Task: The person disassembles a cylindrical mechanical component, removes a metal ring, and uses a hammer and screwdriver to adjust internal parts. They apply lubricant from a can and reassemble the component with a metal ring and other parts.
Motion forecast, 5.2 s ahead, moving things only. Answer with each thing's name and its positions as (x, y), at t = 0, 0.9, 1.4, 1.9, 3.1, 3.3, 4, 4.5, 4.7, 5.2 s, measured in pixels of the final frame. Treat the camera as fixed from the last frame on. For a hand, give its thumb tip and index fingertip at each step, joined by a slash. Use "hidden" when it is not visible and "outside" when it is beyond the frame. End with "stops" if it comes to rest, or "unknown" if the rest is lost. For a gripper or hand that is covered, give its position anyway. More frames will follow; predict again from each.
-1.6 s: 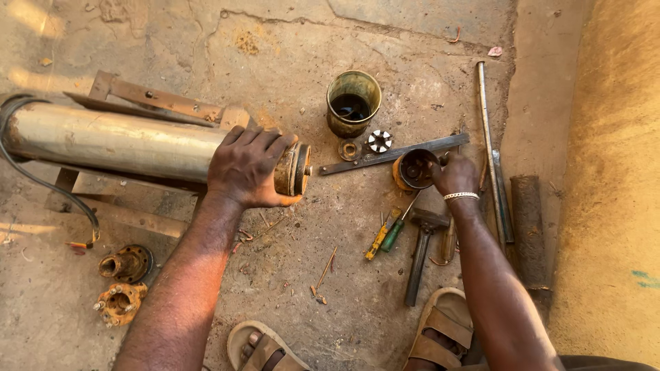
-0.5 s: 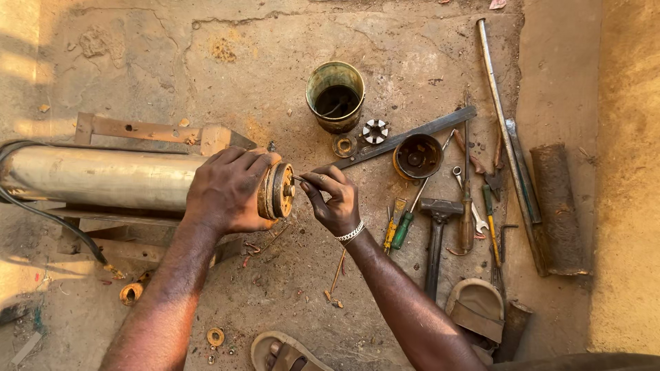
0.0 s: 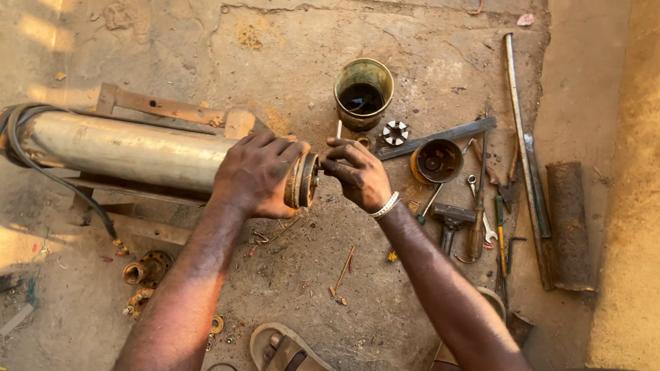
L-shaped hex key: (338, 134) (329, 168) (329, 165) (334, 173) (332, 151) (333, 174) (331, 168) (333, 155) (330, 166) (328, 158)
left hand: (293, 216)/(298, 145) (275, 156)/(301, 134) (275, 154)/(301, 133) (280, 154)/(302, 131) (279, 155)/(300, 136) (282, 153)/(302, 136) (279, 153)/(298, 133) (285, 167)/(301, 137) (279, 155)/(300, 138) (281, 154)/(298, 136)
right hand: (329, 172)/(323, 167) (341, 156)/(343, 143) (339, 165)/(342, 141) (328, 197)/(337, 183) (327, 105)/(335, 119) (334, 180)/(328, 202) (337, 165)/(326, 186) (328, 117)/(340, 127) (337, 161)/(330, 172) (319, 135)/(336, 159)

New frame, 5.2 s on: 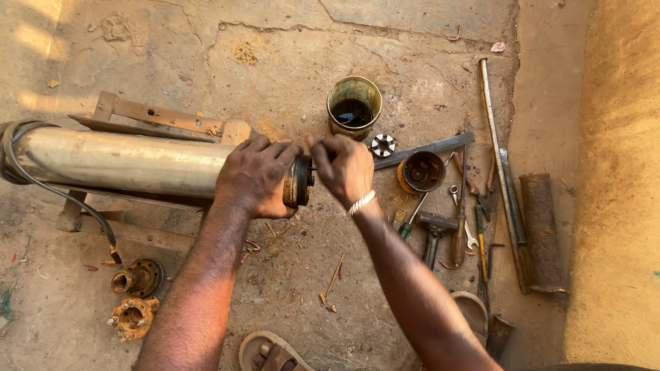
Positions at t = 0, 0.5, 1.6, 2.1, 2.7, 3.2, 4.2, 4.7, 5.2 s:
small sledge hammer with metal handle: (433, 239) (433, 239) (433, 239) (433, 239) (433, 239) (433, 239) (349, 257) (310, 265) (331, 204)
left hand: (275, 161)/(291, 144) (273, 165)/(293, 144) (294, 203)/(295, 144) (300, 196)/(297, 146) (302, 215)/(296, 147) (306, 204)/(292, 150) (296, 212)/(294, 148) (296, 213)/(292, 147) (296, 190)/(290, 143)
right hand: (311, 143)/(327, 165) (317, 118)/(321, 132) (316, 176)/(324, 147) (323, 164)/(325, 173) (324, 170)/(315, 195) (343, 184)/(340, 191) (368, 227)/(342, 233) (336, 224)/(320, 232) (336, 172)/(318, 187)

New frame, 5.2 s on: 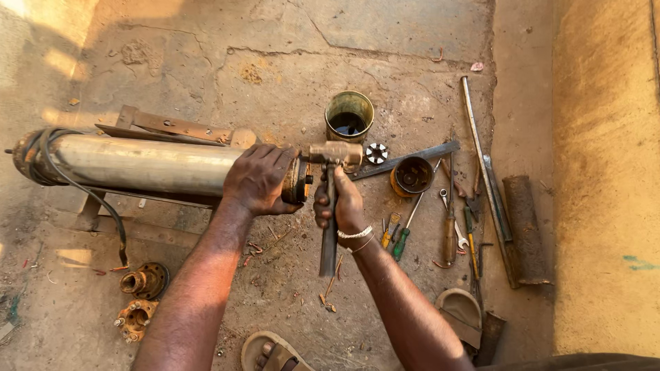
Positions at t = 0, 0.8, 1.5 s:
small sledge hammer with metal handle: (331, 194) (332, 202) (338, 249)
left hand: (300, 190)/(294, 147) (300, 206)/(293, 147) (301, 210)/(294, 148)
right hand: (335, 170)/(319, 184) (338, 181)/(324, 201) (336, 233)/(332, 229)

